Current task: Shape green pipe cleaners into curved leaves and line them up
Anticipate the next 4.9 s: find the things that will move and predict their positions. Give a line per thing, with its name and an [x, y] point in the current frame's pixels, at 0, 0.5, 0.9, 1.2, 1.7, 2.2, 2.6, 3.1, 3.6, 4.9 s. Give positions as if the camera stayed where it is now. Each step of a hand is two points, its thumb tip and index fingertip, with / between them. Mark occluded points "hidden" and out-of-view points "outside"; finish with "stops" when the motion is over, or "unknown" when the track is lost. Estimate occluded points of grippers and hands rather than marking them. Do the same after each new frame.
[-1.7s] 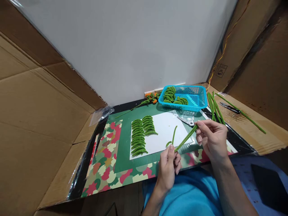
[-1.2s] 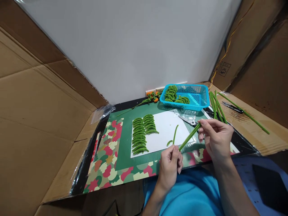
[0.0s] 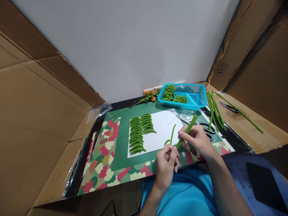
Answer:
folded green pipe cleaners: [186, 132] [184, 133] [180, 135] [179, 137] [175, 139] [175, 142] [176, 143] [176, 145] [168, 142] [171, 150]
left hand: [177, 146]/[178, 157] [171, 143]/[174, 153] [163, 141]/[172, 135] [171, 142]/[175, 136] [166, 140]/[168, 140] [169, 141]/[172, 141] [169, 141]/[172, 147] [170, 144]/[171, 147] [166, 141]/[166, 143] [173, 148]/[174, 152]
right hand: [178, 135]/[181, 140] [188, 120]/[186, 126] [187, 122]/[184, 129] [183, 129]/[182, 135] [177, 138]/[176, 139] [179, 142]/[178, 143] [179, 146]/[178, 145] [180, 146]/[178, 147] [171, 141]/[172, 145] [175, 151]/[174, 157]

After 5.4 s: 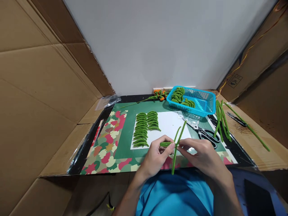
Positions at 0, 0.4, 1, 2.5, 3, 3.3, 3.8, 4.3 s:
folded green pipe cleaners: [175, 145] [173, 143] [172, 147] [174, 141] [178, 146] [178, 144] [178, 140] [180, 141]
left hand: [176, 143]/[175, 146] [174, 140]/[171, 144] [173, 147]/[171, 149] [175, 140]/[175, 144] [180, 146]/[179, 149] [176, 146]/[180, 150] [178, 140]/[179, 143] [178, 140]/[177, 146]
right hand: [179, 147]/[178, 149] [179, 144]/[173, 143] [180, 147]/[172, 149] [187, 143]/[175, 142] [192, 154]/[178, 149] [186, 144]/[176, 145] [179, 140]/[180, 145] [180, 140]/[183, 148]

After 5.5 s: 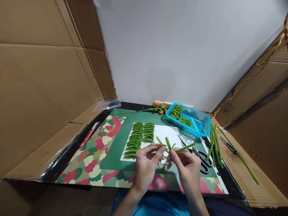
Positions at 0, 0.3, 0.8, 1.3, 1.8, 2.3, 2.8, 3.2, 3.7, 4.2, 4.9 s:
folded green pipe cleaners: [169, 151] [169, 152] [165, 155] [171, 162] [169, 160] [163, 150] [171, 156] [171, 156] [169, 156] [171, 155] [165, 120]
left hand: [166, 147]/[166, 150] [168, 149]/[169, 153] [166, 148]/[165, 151] [178, 162]/[173, 162] [176, 160]/[172, 154] [165, 147]/[160, 143] [173, 158]/[170, 156] [173, 157]/[172, 157] [178, 167]/[174, 166] [172, 166]/[171, 173] [170, 124]/[165, 123]
right hand: [171, 152]/[169, 155] [170, 153]/[168, 154] [181, 152]/[176, 152] [180, 153]/[186, 169] [180, 151]/[186, 166] [178, 153]/[173, 154] [179, 150]/[177, 151] [180, 149]/[178, 151] [169, 155]/[170, 162] [170, 155]/[173, 165] [171, 123]/[169, 123]

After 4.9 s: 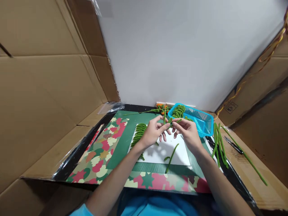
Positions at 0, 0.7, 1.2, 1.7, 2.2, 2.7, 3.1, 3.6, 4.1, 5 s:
folded green pipe cleaners: [168, 120] [168, 128] [167, 130] [166, 128] [168, 128] [166, 130] [166, 129] [166, 126] [165, 126] [168, 131]
left hand: [173, 124]/[168, 123] [174, 130]/[170, 132] [173, 128]/[170, 130] [171, 126]/[167, 130] [172, 128]/[170, 130] [170, 126]/[167, 131] [169, 126]/[166, 130] [168, 124]/[165, 127] [171, 128]/[168, 130] [173, 131]/[171, 136]
right hand: [173, 123]/[171, 123] [172, 128]/[175, 125] [172, 126]/[174, 124] [170, 126]/[173, 125] [173, 125]/[175, 126] [172, 129]/[169, 128] [171, 128]/[168, 127] [171, 126]/[170, 123] [171, 127]/[170, 125] [172, 129]/[171, 131]

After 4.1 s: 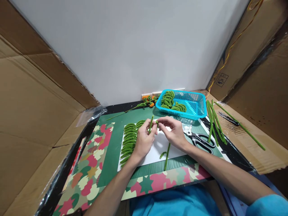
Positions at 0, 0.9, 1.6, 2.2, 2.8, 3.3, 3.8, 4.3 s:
folded green pipe cleaners: [152, 124] [156, 129] [156, 125] [155, 125] stops
left hand: [158, 125]/[157, 127] [162, 128]/[161, 133] [165, 126]/[161, 131] [163, 126]/[160, 129] [161, 124]/[158, 126] stops
right hand: [158, 124]/[156, 122] [158, 126]/[160, 127] [159, 124]/[162, 127] [158, 123]/[159, 127] [162, 121]/[160, 121] [160, 126]/[158, 127] [161, 126]/[160, 129] [160, 127]/[159, 130]

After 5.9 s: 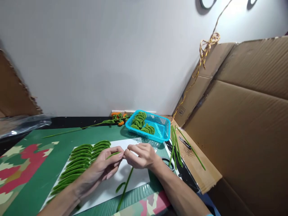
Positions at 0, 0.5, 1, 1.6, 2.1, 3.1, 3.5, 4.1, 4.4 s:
folded green pipe cleaners: [117, 154] [118, 159] [111, 158] [124, 162] [124, 159] [125, 155] [120, 156] [127, 154] [119, 156]
left hand: [126, 151]/[122, 159] [125, 161]/[122, 166] [123, 157]/[122, 162] [126, 160]/[122, 167] [123, 164]/[127, 168] [125, 152]/[125, 156] [130, 156]/[127, 165] [129, 149]/[126, 163] [128, 155]/[127, 159]
right hand: [124, 156]/[124, 154] [123, 161]/[127, 161] [123, 155]/[125, 164] [123, 161]/[132, 166] [122, 152]/[135, 159] [128, 152]/[129, 162] [129, 157]/[129, 163] [131, 149]/[131, 158] [128, 150]/[131, 161]

